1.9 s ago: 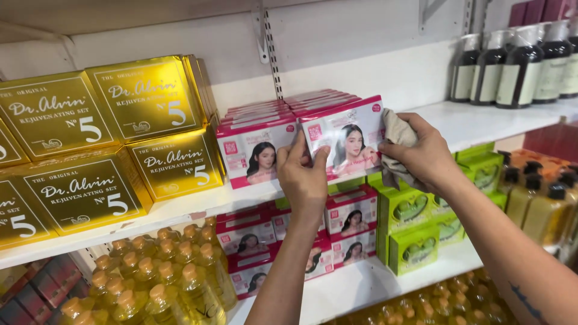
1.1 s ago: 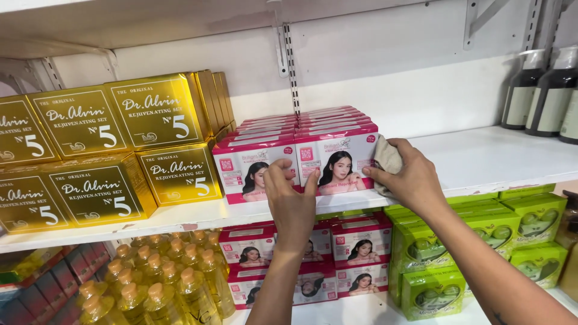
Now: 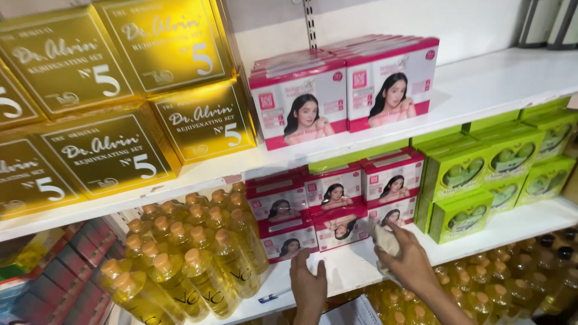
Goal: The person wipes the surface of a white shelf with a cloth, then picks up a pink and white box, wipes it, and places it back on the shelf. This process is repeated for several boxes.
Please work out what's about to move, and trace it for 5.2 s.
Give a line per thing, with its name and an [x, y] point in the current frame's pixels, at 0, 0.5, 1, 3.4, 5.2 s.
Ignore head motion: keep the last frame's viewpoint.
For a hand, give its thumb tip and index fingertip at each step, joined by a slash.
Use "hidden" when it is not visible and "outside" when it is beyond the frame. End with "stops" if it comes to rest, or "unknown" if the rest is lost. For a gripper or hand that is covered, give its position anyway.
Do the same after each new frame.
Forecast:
beige cloth: [385, 244] [377, 248] [378, 247] [530, 302] hidden
pink and white box: [341, 227] [341, 227] [341, 227] hidden [482, 315]
left hand: [320, 261]/[308, 250] [337, 262]/[319, 246] [335, 254]/[316, 239] unknown
right hand: [378, 249]/[391, 217] [371, 262]/[376, 228] [371, 256]/[373, 227] outside/[522, 287] unknown

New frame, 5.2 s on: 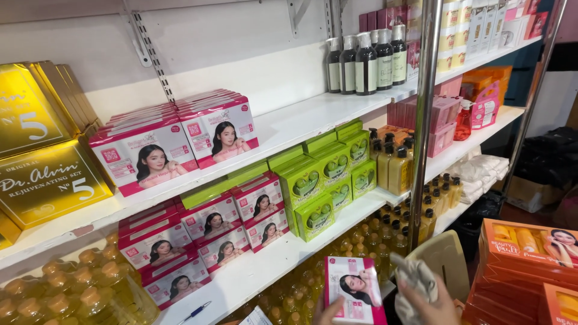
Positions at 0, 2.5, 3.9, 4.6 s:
beige cloth: hidden [355, 258] [216, 82] [203, 83]
pink and white box: [354, 289] [337, 288] [152, 72] [136, 87]
left hand: [341, 295]/[336, 279] [285, 302]/[304, 295] [123, 71]/[104, 60] [112, 76]/[86, 63]

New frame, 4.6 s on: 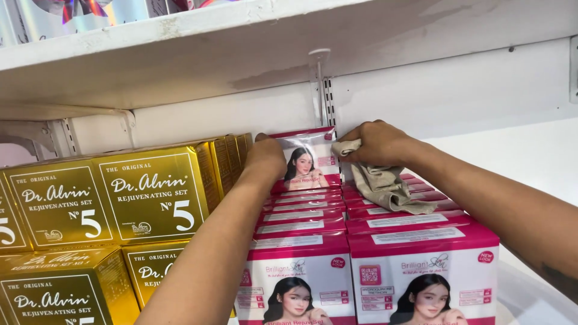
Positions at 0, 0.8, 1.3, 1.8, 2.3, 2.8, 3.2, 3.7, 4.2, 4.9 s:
beige cloth: [377, 181] [384, 185] [391, 192] [403, 164] outside outside outside outside outside outside
pink and white box: [305, 162] [309, 161] [313, 165] [313, 161] [288, 163] [288, 174] stops
left hand: [278, 161]/[261, 146] [280, 150]/[276, 140] [281, 152]/[274, 145] [277, 142]/[279, 132] [283, 208]/[272, 167] outside outside outside outside outside
right hand: [342, 162]/[341, 146] [345, 174]/[340, 152] [358, 184]/[329, 149] [403, 145]/[362, 114] outside outside outside outside outside outside

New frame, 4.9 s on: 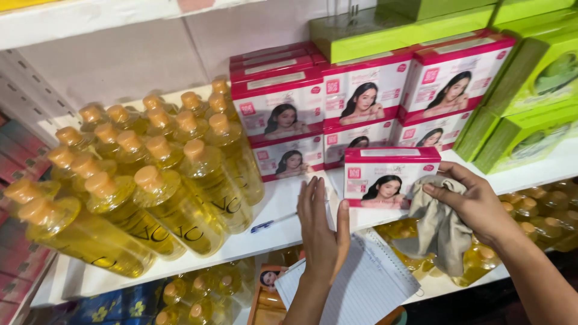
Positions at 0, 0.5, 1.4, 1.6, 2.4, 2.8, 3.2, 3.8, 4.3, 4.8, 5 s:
beige cloth: [440, 221] [494, 257] [481, 264] outside outside outside outside outside hidden hidden hidden
pink and white box: [390, 179] [417, 218] [554, 297] outside outside outside outside outside hidden hidden hidden
left hand: [344, 203]/[319, 180] [362, 211]/[363, 206] [449, 248]/[456, 242] [510, 235]/[504, 234] outside outside/[569, 253] [550, 240]/[574, 256] [552, 213]/[541, 212] unknown
right hand: [428, 188]/[429, 170] [466, 208]/[459, 199] [466, 304]/[459, 252] outside outside outside outside outside unknown

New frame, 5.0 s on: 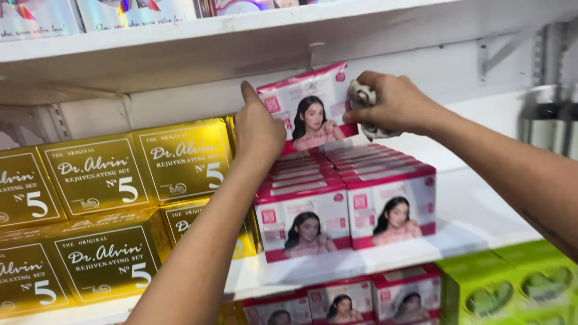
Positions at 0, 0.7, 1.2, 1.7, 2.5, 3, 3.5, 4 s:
beige cloth: [366, 108] [334, 125] [333, 125] [351, 115] [426, 266] outside [308, 324] [310, 324]
pink and white box: [308, 110] [296, 131] [296, 131] [300, 135] [292, 141] stops
left hand: [275, 119]/[257, 90] [266, 124]/[262, 112] [267, 124]/[267, 121] [270, 126]/[261, 108] [332, 261]/[310, 222] outside outside outside/[265, 324]
right hand: [346, 120]/[356, 88] [323, 130]/[327, 117] [329, 137]/[322, 116] [344, 124]/[329, 108] [418, 268]/[434, 239] outside/[307, 291] outside/[313, 287] outside/[317, 285]

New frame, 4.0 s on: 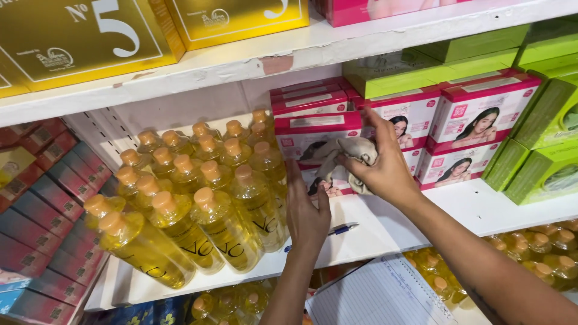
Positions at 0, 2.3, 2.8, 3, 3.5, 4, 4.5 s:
beige cloth: [350, 158] outside outside outside outside outside outside
pink and white box: [318, 143] hidden hidden hidden outside outside hidden
right hand: [340, 160]/[362, 113] outside outside outside outside outside outside

